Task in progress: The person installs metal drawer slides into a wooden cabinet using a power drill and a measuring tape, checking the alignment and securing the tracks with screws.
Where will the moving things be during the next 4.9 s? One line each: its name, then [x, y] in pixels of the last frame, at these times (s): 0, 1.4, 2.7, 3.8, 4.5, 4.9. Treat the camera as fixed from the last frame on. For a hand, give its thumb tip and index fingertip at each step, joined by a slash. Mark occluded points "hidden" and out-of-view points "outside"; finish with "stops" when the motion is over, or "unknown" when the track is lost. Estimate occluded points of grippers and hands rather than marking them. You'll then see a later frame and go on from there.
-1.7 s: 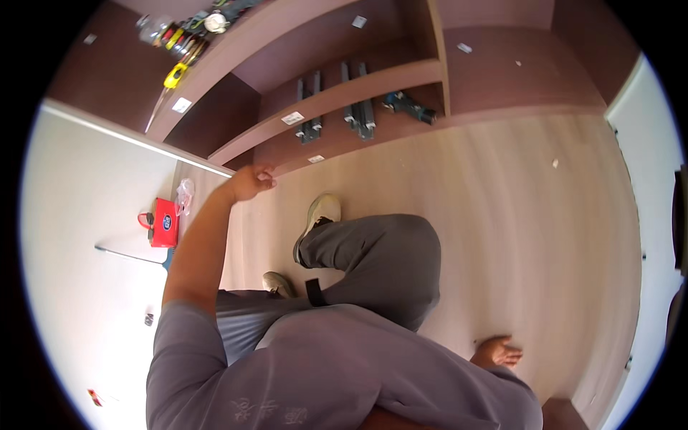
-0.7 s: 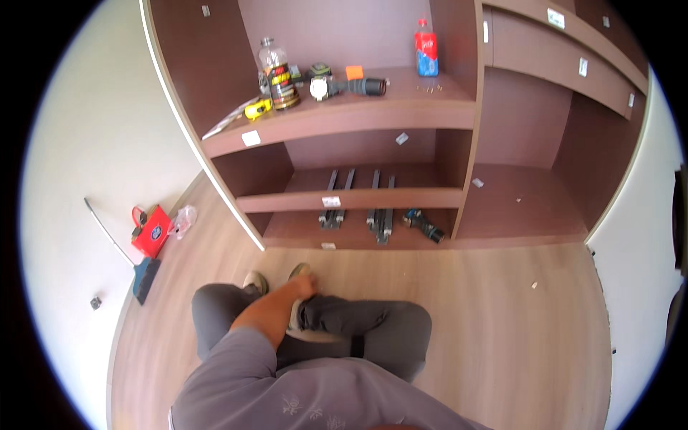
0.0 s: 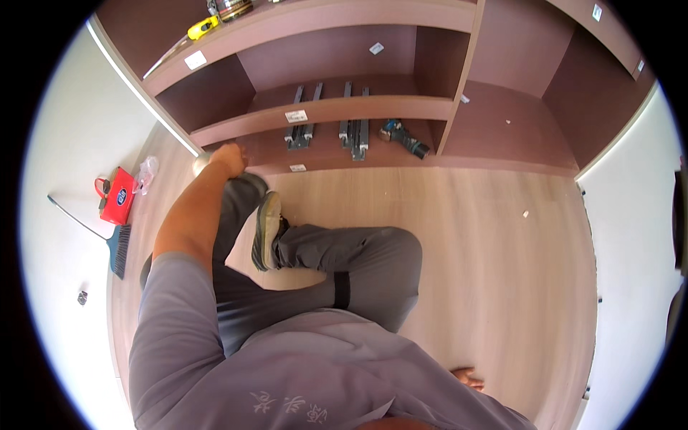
blue and black cordless drill: [403, 138] [403, 138] [414, 136] [378, 178] [323, 157] [304, 150]
left hand: [245, 159]/[243, 159] [317, 225]/[317, 220] [296, 204]/[303, 197] outside [279, 153]/[286, 155] [270, 153]/[276, 155]
right hand: [474, 368]/[483, 384] [389, 287]/[401, 281] [415, 152]/[418, 141] [366, 199]/[359, 178] [324, 186]/[321, 168] [310, 176]/[308, 162]

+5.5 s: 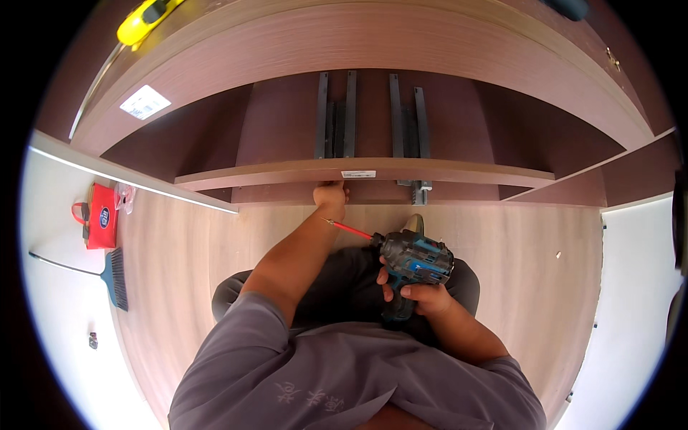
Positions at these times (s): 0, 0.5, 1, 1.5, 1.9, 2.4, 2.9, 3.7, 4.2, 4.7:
blue and black cordless drill: [414, 266] [416, 263] [411, 259] [413, 253] [424, 262] [391, 277] [369, 293] [339, 305] [368, 284] [422, 270]
metal drawer slide: [349, 124] [345, 132] [336, 146] [326, 182] [278, 286] [276, 356] [268, 367] [274, 371] [275, 368] [179, 283]
small brass screw: [329, 221] [333, 213] [330, 209] [338, 198] [346, 196] [302, 234] [282, 252] [255, 290] [277, 243] [340, 204]
left hand: [339, 172]/[339, 176] [329, 179]/[321, 183] [315, 207]/[322, 210] [306, 222]/[311, 220] [239, 317]/[244, 313] [235, 367]/[242, 365] [245, 386]/[252, 363] [282, 404]/[277, 375] [257, 404]/[251, 398] [200, 341]/[195, 340]
right hand: [405, 291]/[388, 254] [409, 286]/[393, 250] [403, 284]/[387, 252] [406, 278]/[392, 244] [412, 286]/[402, 245] [388, 298]/[370, 259] [366, 316]/[345, 278] [344, 328]/[316, 289] [372, 307]/[339, 274] [420, 294]/[391, 254]

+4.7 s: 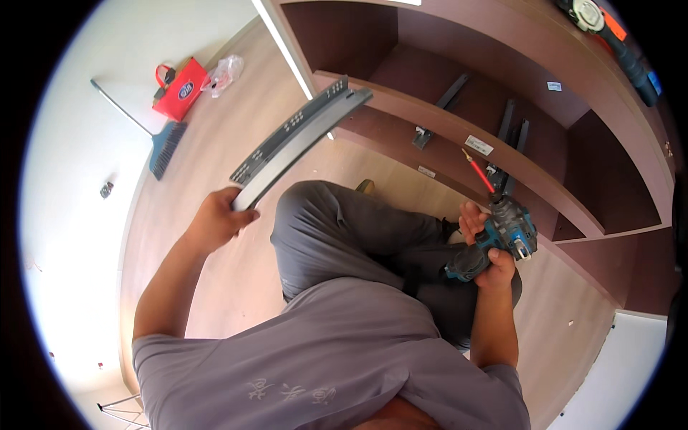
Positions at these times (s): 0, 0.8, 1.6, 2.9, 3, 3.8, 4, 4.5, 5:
blue and black cordless drill: [503, 234] [491, 222] [480, 209] [363, 93] [364, 94] [362, 88] [358, 88] [450, 166] [478, 220]
metal drawer slide: [296, 137] [324, 67] stops
small brass screw: [466, 153] [441, 161] [424, 154] [315, 59] [315, 59] [314, 59] [313, 58] hidden hidden
left hand: [256, 213]/[249, 211] [297, 128]/[289, 134] [290, 138]/[283, 144] [289, 141]/[284, 144] [288, 142]/[284, 145] [288, 142]/[284, 146] [288, 139]/[284, 144] [288, 134]/[277, 114] [412, 181]/[409, 172]
right hand: [494, 253]/[482, 212] [481, 241]/[468, 209] [467, 226]/[460, 199] [351, 100]/[349, 92] [350, 100]/[348, 92] [344, 97]/[344, 94] [340, 95]/[339, 92] [434, 180]/[425, 162] [464, 238]/[460, 218]

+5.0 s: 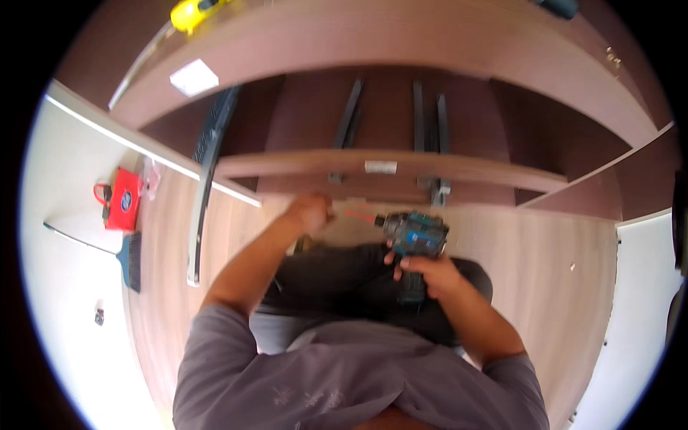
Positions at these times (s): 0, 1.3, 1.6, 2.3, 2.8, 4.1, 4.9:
blue and black cordless drill: [414, 241] [419, 232] [412, 241] [393, 255] [399, 248] [324, 234] [325, 235]
metal drawer slide: [442, 145] [442, 145] [442, 145] [442, 145] [442, 145] [467, 156] [465, 145]
small brass screw: hidden hidden hidden [320, 245] [353, 175] [370, 202] [370, 202]
left hand: [338, 224]/[334, 214] [597, 105]/[599, 87] [313, 211]/[318, 198] [318, 244]/[322, 240] [360, 294]/[360, 232] [334, 246]/[338, 239] [337, 247]/[341, 241]
right hand: [403, 267]/[394, 246] [401, 250]/[399, 228] [400, 268]/[391, 242] [387, 278]/[375, 258] [387, 289]/[381, 245] [470, 181]/[476, 180] [436, 170]/[442, 161]

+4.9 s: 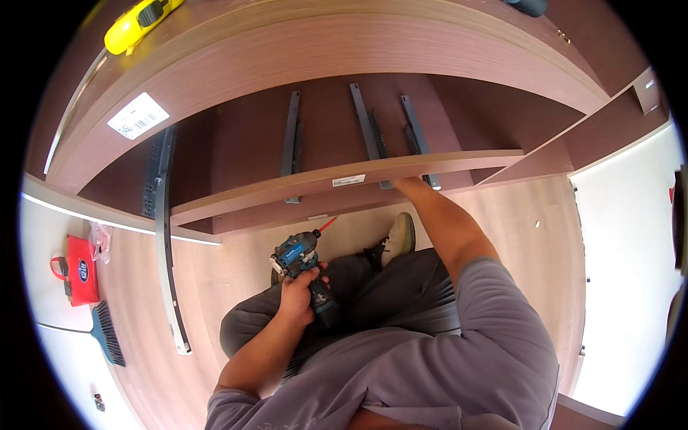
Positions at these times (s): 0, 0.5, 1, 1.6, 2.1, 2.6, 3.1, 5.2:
blue and black cordless drill: [300, 261] [304, 263] [304, 263] [303, 262] [301, 261] [300, 260] [300, 257] [286, 262]
metal drawer slide: [370, 134] [371, 139] [370, 140] [374, 146] [384, 157] [373, 147] [412, 192] [422, 310]
metal drawer slide: [418, 140] [418, 140] [418, 140] [418, 140] [421, 148] [424, 159] stops
left hand: [316, 270]/[318, 263] [318, 271]/[321, 263] [319, 273]/[321, 265] [317, 271]/[319, 264] [316, 270]/[318, 263] [316, 267]/[320, 261] [314, 263]/[317, 256] [302, 267]/[307, 260]
right hand: [388, 166]/[392, 156] [399, 186]/[388, 171] [412, 189]/[397, 176] [416, 198]/[407, 191] [438, 202]/[445, 193] [396, 185]/[413, 170] [438, 216]/[448, 196] [467, 324]/[456, 295]

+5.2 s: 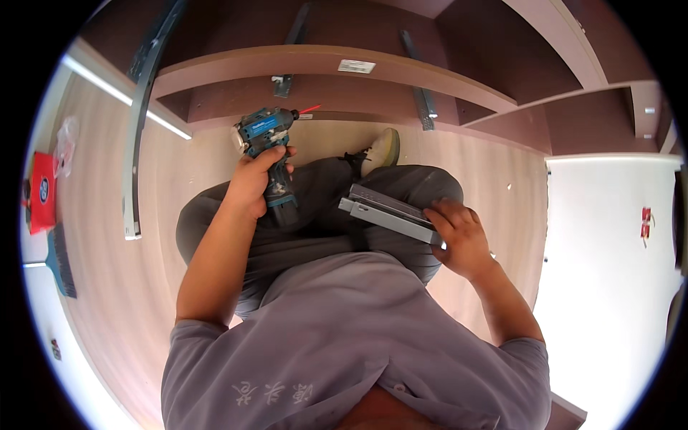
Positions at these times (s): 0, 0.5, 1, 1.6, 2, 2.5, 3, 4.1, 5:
blue and black cordless drill: [265, 142] [283, 145] [282, 140] [298, 163] [300, 165] [297, 166] [292, 166] [283, 161] [274, 161]
metal drawer slide: [400, 216] [382, 232] [377, 218] [386, 212] [386, 212] [386, 212] [386, 212] [409, 220] [544, 122]
small brass screw: [323, 105] [370, 120] [373, 112] [399, 158] [400, 161] [396, 163] [398, 159] [380, 148] [350, 158]
left hand: [283, 148]/[287, 144] [295, 164]/[303, 151] [296, 162]/[305, 147] [305, 192]/[322, 169] [309, 192]/[325, 170] [306, 195]/[320, 171] [300, 196]/[315, 169] [286, 192]/[306, 163] [273, 188]/[295, 164]
right hand: [440, 246]/[435, 209] [424, 266]/[421, 230] [429, 239]/[409, 204] [399, 164]/[385, 152] [404, 168]/[393, 156] [396, 171]/[389, 157] [445, 203]/[450, 176] [488, 263]/[492, 256] [520, 207]/[523, 213]

